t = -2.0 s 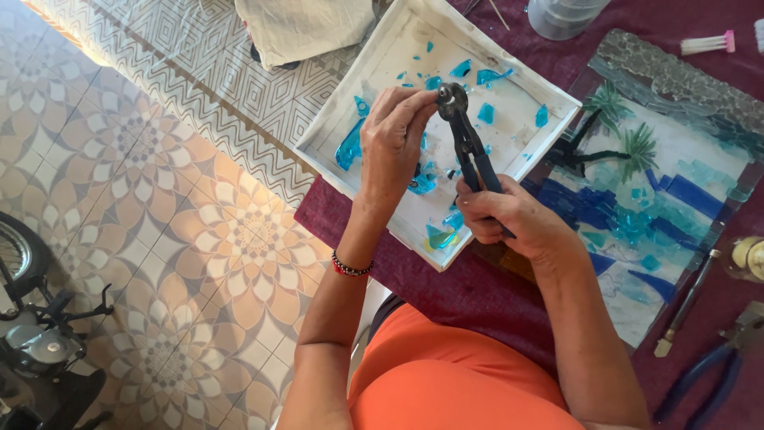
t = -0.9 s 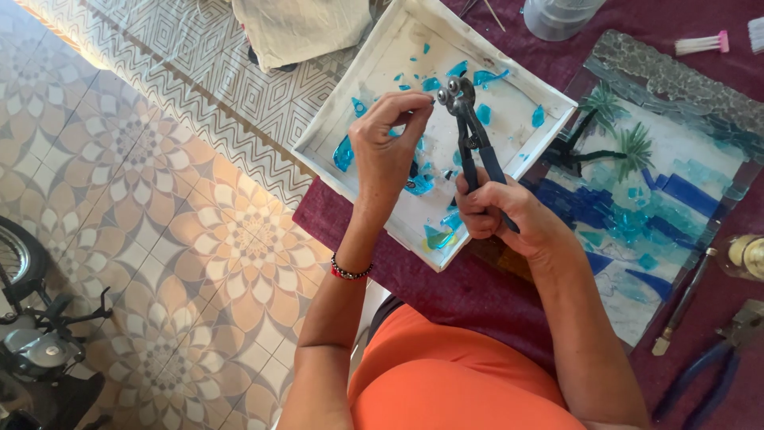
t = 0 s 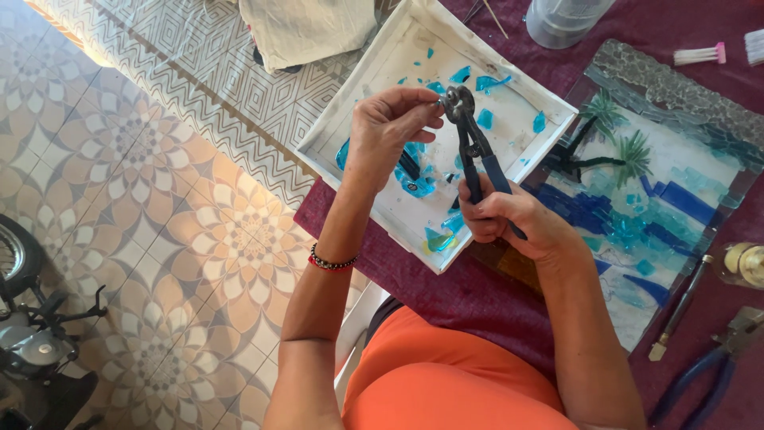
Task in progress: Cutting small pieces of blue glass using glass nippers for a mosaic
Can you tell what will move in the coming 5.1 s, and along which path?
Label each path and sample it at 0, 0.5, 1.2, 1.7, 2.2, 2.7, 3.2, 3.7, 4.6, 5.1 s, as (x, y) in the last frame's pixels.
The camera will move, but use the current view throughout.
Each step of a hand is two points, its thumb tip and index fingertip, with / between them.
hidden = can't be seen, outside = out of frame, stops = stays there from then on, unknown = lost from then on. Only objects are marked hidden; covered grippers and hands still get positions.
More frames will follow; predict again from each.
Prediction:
right hand: (476, 210)/(464, 198) (475, 215)/(463, 202) (473, 212)/(464, 201) (468, 208)/(463, 206) (477, 207)/(454, 201) (470, 202)/(465, 202) (487, 186)/(465, 198) (493, 189)/(469, 188) (488, 195)/(472, 193) (487, 197)/(473, 194)

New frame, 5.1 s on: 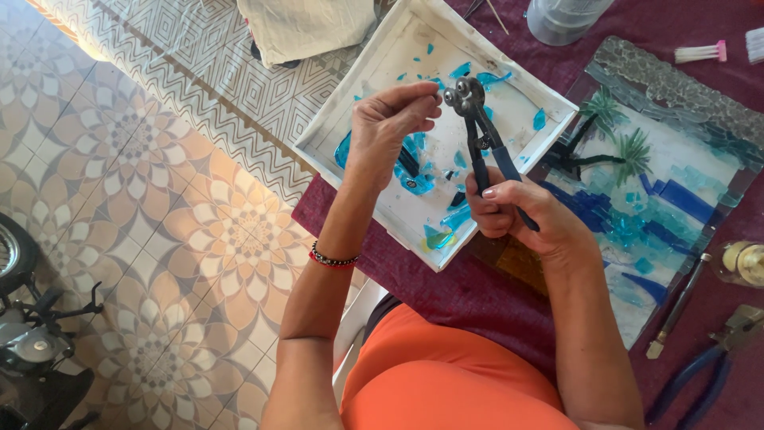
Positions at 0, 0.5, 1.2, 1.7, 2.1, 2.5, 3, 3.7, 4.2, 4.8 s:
wheeled glass nippers with dark blue handles: (483, 142) (480, 144) (477, 151) (476, 151) (472, 154) stops
left hand: (431, 101)/(436, 88) (437, 101)/(438, 94) (439, 107)/(440, 101) (439, 105)/(438, 100) (434, 106)/(436, 102) (434, 107)/(434, 102) (436, 111)/(441, 100) (435, 113)/(442, 97) (435, 113)/(442, 98) (437, 111)/(442, 104)
right hand: (487, 195)/(473, 192) (481, 197)/(470, 191) (479, 205)/(464, 196) (477, 204)/(468, 198) (471, 205)/(473, 203) (467, 205)/(473, 204) (460, 201)/(476, 203) (465, 199)/(479, 209) (467, 204)/(469, 209) (460, 203)/(479, 201)

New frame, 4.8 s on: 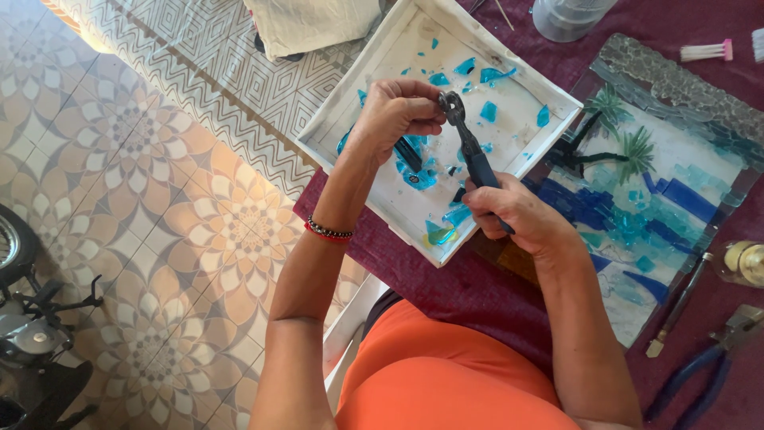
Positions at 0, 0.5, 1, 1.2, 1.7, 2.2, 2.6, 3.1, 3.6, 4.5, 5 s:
wheeled glass nippers with dark blue handles: (473, 152) (473, 152) (474, 153) (474, 152) (475, 152) (476, 151) (495, 128) (369, 117) (486, 106) (527, 116) (532, 113)
left hand: (441, 106)/(446, 99) (442, 105)/(446, 98) (442, 106)/(448, 99) (441, 105)/(447, 97) (443, 102)/(447, 95) (446, 107)/(450, 95) (446, 104)/(450, 81) (499, 109)/(527, 128) (382, 44)/(383, 27) (401, 92)/(405, 95) (444, 77)/(436, 75)
right hand: (463, 199)/(482, 197) (469, 206)/(476, 201) (471, 206)/(482, 202) (468, 206)/(473, 201) (473, 207)/(472, 202) (472, 205)/(478, 201) (489, 187)/(481, 175) (364, 165)/(369, 168) (472, 178)/(469, 162) (516, 189)/(499, 168) (518, 189)/(503, 166)

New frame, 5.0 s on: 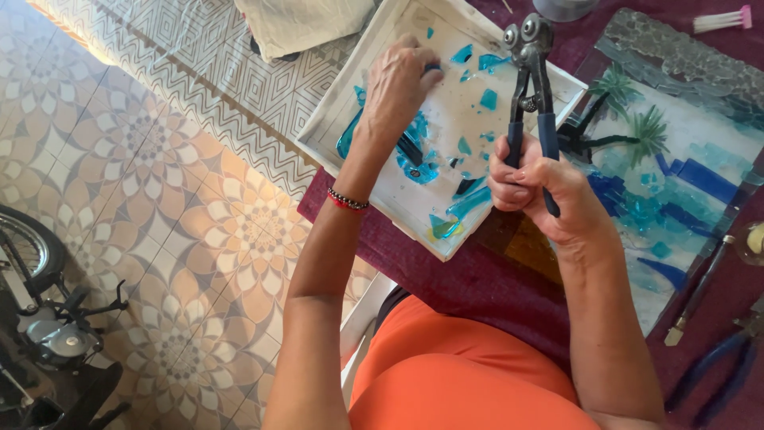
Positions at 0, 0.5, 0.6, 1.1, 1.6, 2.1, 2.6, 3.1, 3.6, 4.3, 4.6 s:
wheeled glass nippers with dark blue handles: (531, 102) (528, 102) (526, 102) (520, 107) (515, 109) (511, 112) (509, 112) (508, 114) (495, 124) (490, 126) (489, 126)
angular turquoise glass shard: (433, 68) (444, 61) (446, 60) (452, 52) (456, 52) (453, 47) (453, 43) (447, 51) (461, 54) (456, 64) (455, 65)
left hand: (443, 68)/(435, 66) (434, 58)/(448, 48) (442, 64)/(450, 48) (443, 61)/(440, 40) (445, 67)/(433, 23) (445, 65)/(446, 35) (447, 63)/(442, 50) (437, 56)/(436, 46) (449, 56)/(452, 39) (448, 69)/(454, 55) (447, 69)/(450, 54)
right hand: (521, 180)/(504, 157) (522, 179)/(502, 155) (518, 178)/(502, 156) (508, 179)/(497, 161) (499, 179)/(492, 163) (495, 180)/(490, 165) (496, 181)/(487, 167) (497, 187)/(488, 167) (491, 204)/(475, 176) (486, 202)/(482, 184) (475, 193)/(478, 184)

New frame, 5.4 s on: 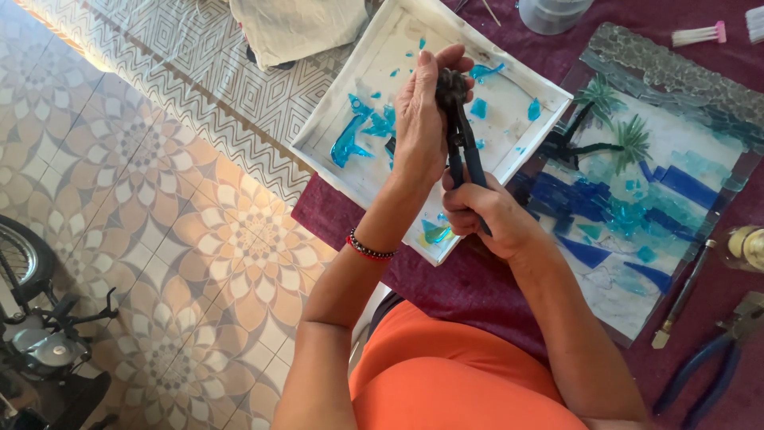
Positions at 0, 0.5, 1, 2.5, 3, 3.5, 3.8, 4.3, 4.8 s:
left hand: (425, 55)/(463, 51) (425, 55)/(464, 53) (420, 58)/(457, 57) (415, 63)/(451, 60) (420, 62)/(454, 61) (414, 65)/(449, 60) (414, 65)/(448, 62) stops
right hand: (449, 197)/(452, 192) (445, 193)/(455, 194) (446, 199)/(447, 191) (431, 184)/(454, 196) (442, 200)/(443, 192) (443, 200)/(442, 196) (442, 199)/(446, 197) (433, 189)/(452, 195) (442, 204)/(439, 196)

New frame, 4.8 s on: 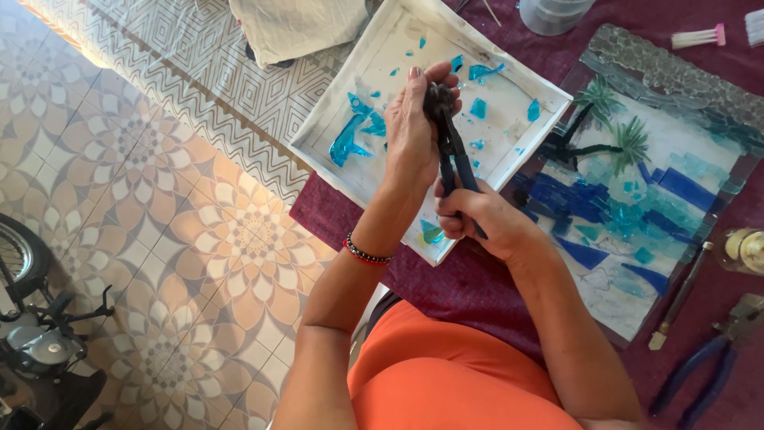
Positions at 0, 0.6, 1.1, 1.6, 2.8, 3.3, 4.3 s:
wheeled glass nippers with dark blue handles: (451, 147) (452, 146) (450, 146) (513, 117) (523, 111) (498, 126) (483, 136)
angular turquoise glass shard: hidden hidden hidden (416, 85) (463, 83) (455, 82) (451, 83)
left hand: (416, 70)/(449, 68) (416, 68)/(445, 61) (412, 67)/(445, 63) (396, 59)/(439, 52) (457, 87)/(455, 76) (442, 77)/(447, 80) (445, 78)/(448, 82)
right hand: (440, 205)/(438, 197) (432, 193)/(454, 198) (443, 199)/(450, 197) (490, 184)/(482, 169) (503, 177)/(495, 165) (493, 188)/(481, 177) (484, 198)/(478, 190)

